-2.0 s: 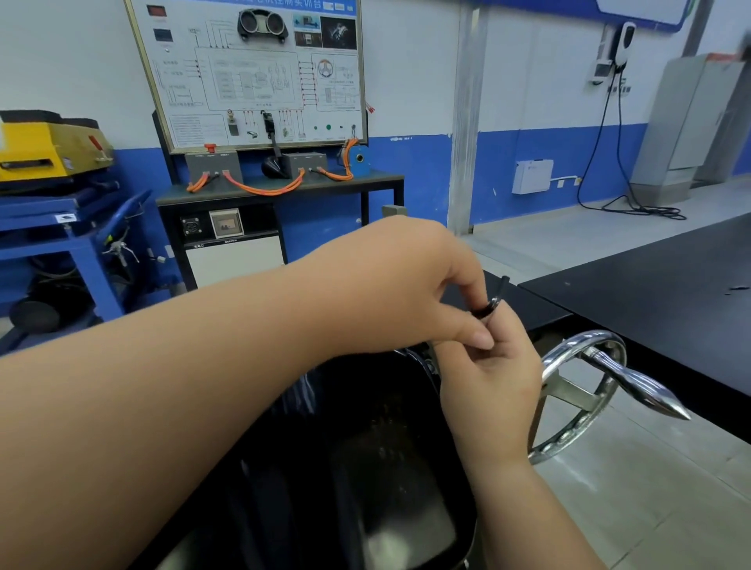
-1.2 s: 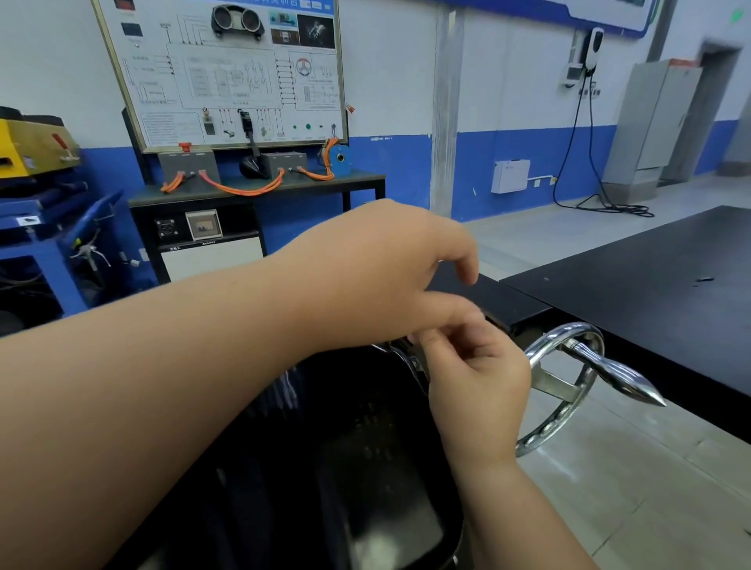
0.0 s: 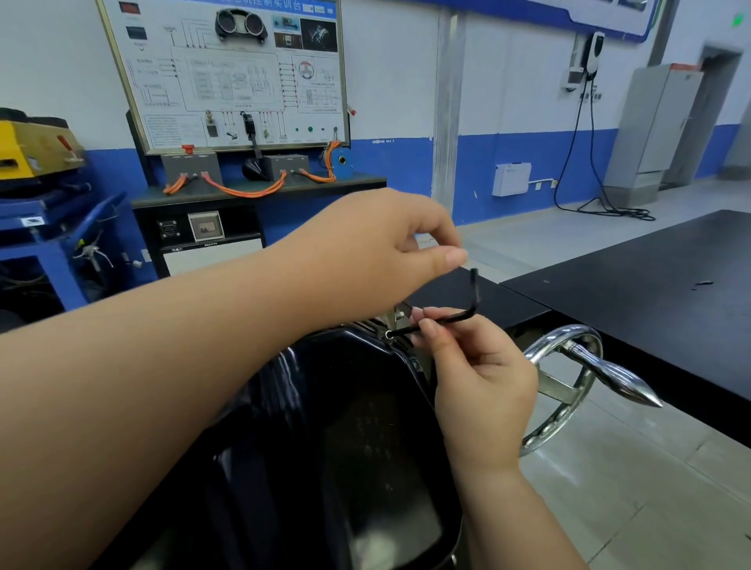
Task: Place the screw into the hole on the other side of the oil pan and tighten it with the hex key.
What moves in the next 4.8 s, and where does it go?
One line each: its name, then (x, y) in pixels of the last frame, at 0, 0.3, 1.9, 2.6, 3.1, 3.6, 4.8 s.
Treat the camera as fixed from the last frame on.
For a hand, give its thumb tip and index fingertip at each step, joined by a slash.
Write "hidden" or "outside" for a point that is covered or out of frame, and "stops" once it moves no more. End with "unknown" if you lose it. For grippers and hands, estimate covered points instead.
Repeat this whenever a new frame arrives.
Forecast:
black L-shaped hex key: (446, 320) (448, 320) hidden (439, 316) (439, 314) (443, 255) (411, 247)
left hand: (471, 246)/(466, 260) (501, 299)/(487, 291) unknown
right hand: (427, 320)/(421, 308) (415, 316)/(431, 334) unknown

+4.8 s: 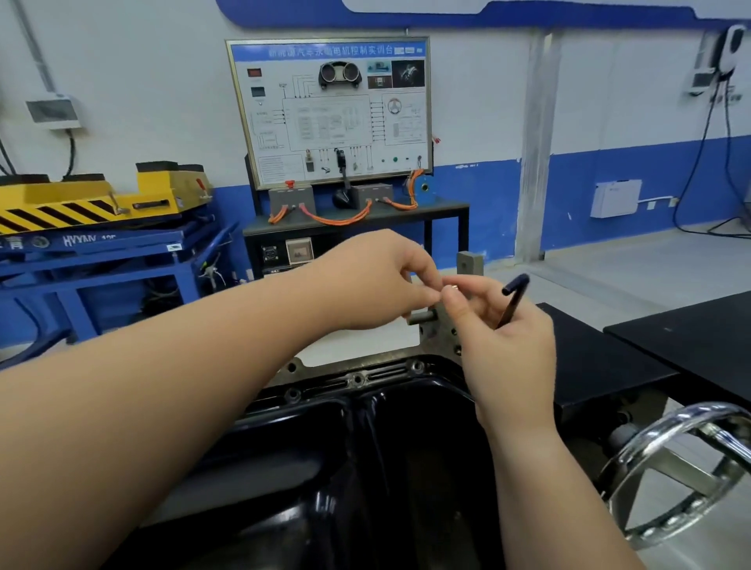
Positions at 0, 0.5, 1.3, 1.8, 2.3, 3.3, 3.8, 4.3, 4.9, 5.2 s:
black L-shaped hex key: (510, 308) (541, 294) (527, 334) (514, 333) (501, 335) (474, 327) (473, 342) (468, 345) (477, 358) (480, 365)
small silver socket screw: hidden (440, 348) (426, 359) (427, 366) stops
left hand: (447, 288)/(445, 299) (436, 359)/(439, 347) (434, 370)/(437, 359) (433, 374)/(434, 365) (410, 349)/(424, 343) (441, 373)/(421, 364) (423, 363)/(436, 360) (435, 365)/(418, 368) (429, 368)/(415, 365) (428, 369)/(435, 369)
right hand: (446, 286)/(440, 280) (502, 296)/(478, 300) (549, 293)/(495, 313) (524, 296)/(477, 324) (487, 309)/(463, 350) (448, 347)/(428, 342) (422, 353)/(425, 336) (418, 355)/(433, 350) (445, 350)/(424, 342) (447, 351)/(431, 348)

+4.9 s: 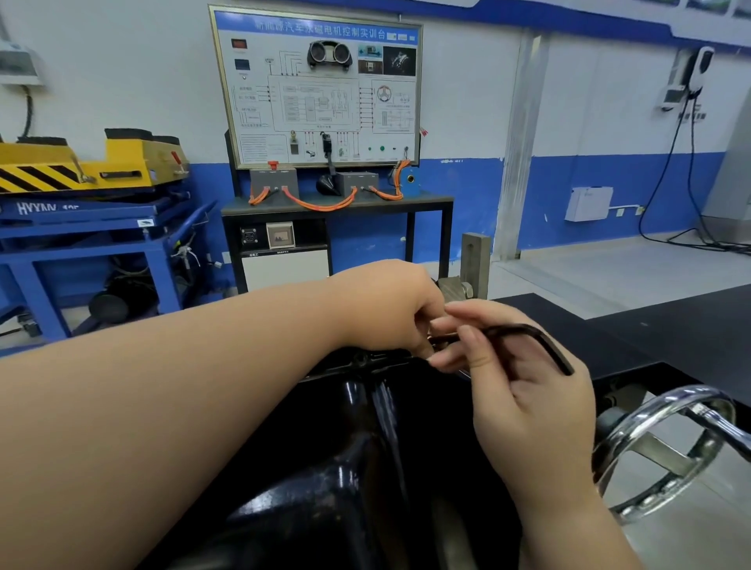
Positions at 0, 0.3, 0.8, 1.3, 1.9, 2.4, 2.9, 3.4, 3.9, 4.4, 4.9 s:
black L-shaped hex key: (499, 330) (502, 337) (513, 340) (480, 321) (477, 311) (497, 326) (490, 320) (500, 331) (478, 324) (478, 324) (462, 342)
left hand: (434, 346)/(425, 340) (433, 347)/(441, 347) (450, 346)/(446, 349) (447, 346)/(432, 342) (426, 332)/(412, 334) (440, 340)/(432, 343) (431, 339)/(430, 349) (439, 345)/(435, 349) (440, 346)/(436, 347) (427, 336)/(420, 337) (434, 343)/(429, 340)
right hand: (463, 323)/(444, 312) (467, 323)/(451, 319) (453, 327)/(464, 328) (449, 327)/(443, 323) (454, 335)/(434, 301) (440, 331)/(456, 333) (450, 328)/(439, 312) (448, 333)/(457, 303) (444, 328)/(444, 323) (464, 329)/(449, 294) (436, 324)/(448, 342)

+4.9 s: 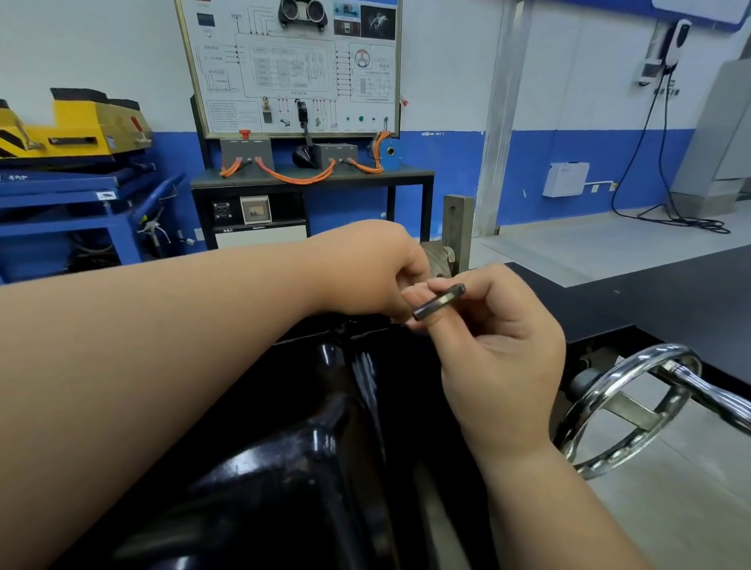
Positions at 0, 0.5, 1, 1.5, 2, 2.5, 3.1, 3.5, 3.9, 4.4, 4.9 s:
black L-shaped hex key: (444, 300) (457, 280) (459, 291) (458, 293) (466, 298) (465, 273) (468, 283) (465, 274) (472, 279) (470, 286) (468, 273)
left hand: (414, 308)/(410, 305) (405, 298)/(394, 298) (422, 310)/(415, 309) (408, 304)/(404, 305) (416, 301)/(431, 296) (420, 301)/(409, 305) (439, 311)/(426, 305) (434, 311)/(413, 301) (431, 308)/(421, 301) (439, 310)/(432, 299) (432, 304)/(423, 302)
right hand: (417, 282)/(430, 300) (434, 282)/(417, 263) (416, 280)/(429, 296) (438, 291)/(416, 265) (419, 288)/(436, 307) (444, 288)/(428, 259) (424, 282)/(440, 293) (438, 283)/(429, 268) (434, 280)/(431, 266) (424, 280)/(446, 301) (443, 282)/(426, 269)

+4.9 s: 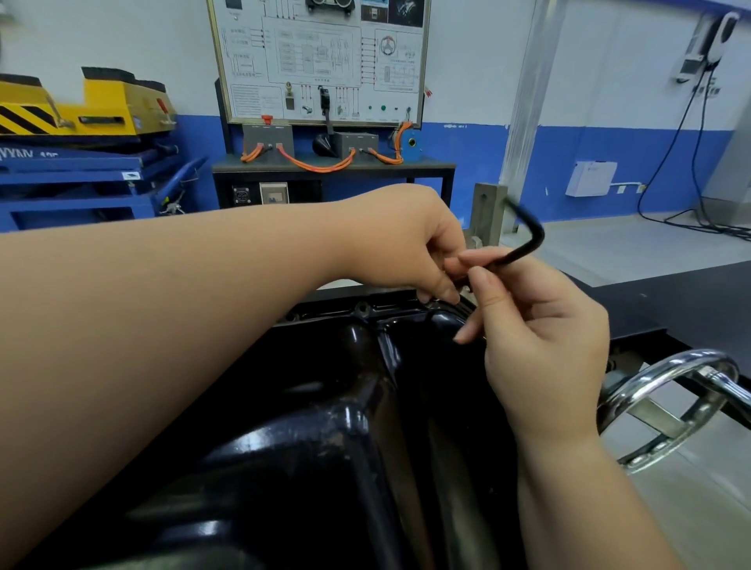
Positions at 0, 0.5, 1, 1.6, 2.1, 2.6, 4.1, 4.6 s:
black L-shaped hex key: (505, 260) (513, 267) (500, 279) (484, 266) (506, 272) (497, 261) (516, 280) (509, 273)
left hand: (460, 292)/(452, 289) (453, 288)/(443, 284) (462, 298)/(452, 294) (459, 294)/(428, 275) (454, 299)/(449, 302) (449, 294)/(435, 288) (465, 299)/(457, 294) (462, 299)/(453, 291)
right hand: (476, 269)/(461, 253) (465, 266)/(473, 252) (459, 273)/(472, 282) (480, 276)/(457, 242) (457, 274)/(453, 259) (482, 273)/(473, 230) (466, 268)/(476, 280) (460, 270)/(471, 263)

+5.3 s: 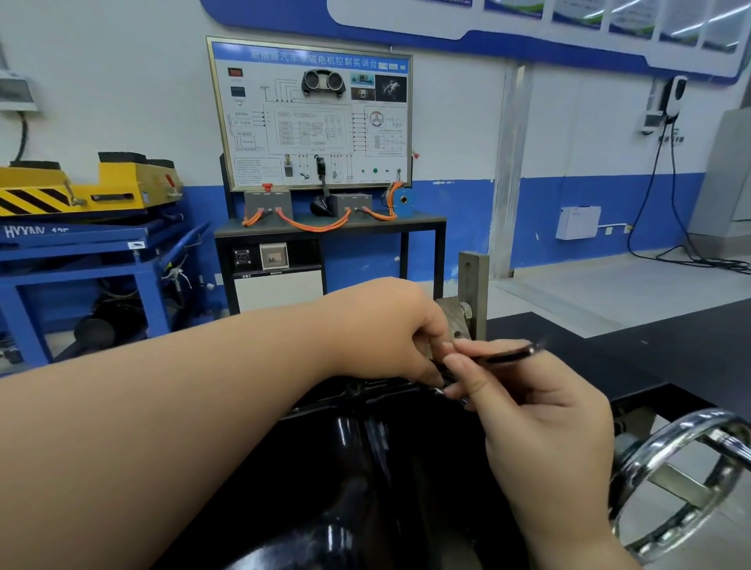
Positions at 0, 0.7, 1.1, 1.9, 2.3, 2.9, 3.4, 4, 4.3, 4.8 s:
black L-shaped hex key: (495, 358) (495, 357) (490, 345) (479, 342) (506, 349) hidden hidden (487, 390) (487, 389) (454, 374)
left hand: (453, 375)/(444, 372) (453, 371)/(438, 368) (441, 361)/(435, 360) (449, 373)/(430, 366) (445, 370)/(441, 369) (442, 372)/(430, 368) (420, 325)/(423, 332) (441, 363)/(435, 370) (444, 371)/(432, 377) (427, 365)/(424, 367)
right hand: (448, 360)/(451, 343) (447, 357)/(448, 339) (450, 355)/(440, 329) (478, 374)/(437, 320) (475, 285)/(467, 361) (475, 292)/(497, 381) (498, 295)/(492, 396) (499, 314)/(474, 390) (488, 382)/(452, 375) (449, 377)/(433, 386)

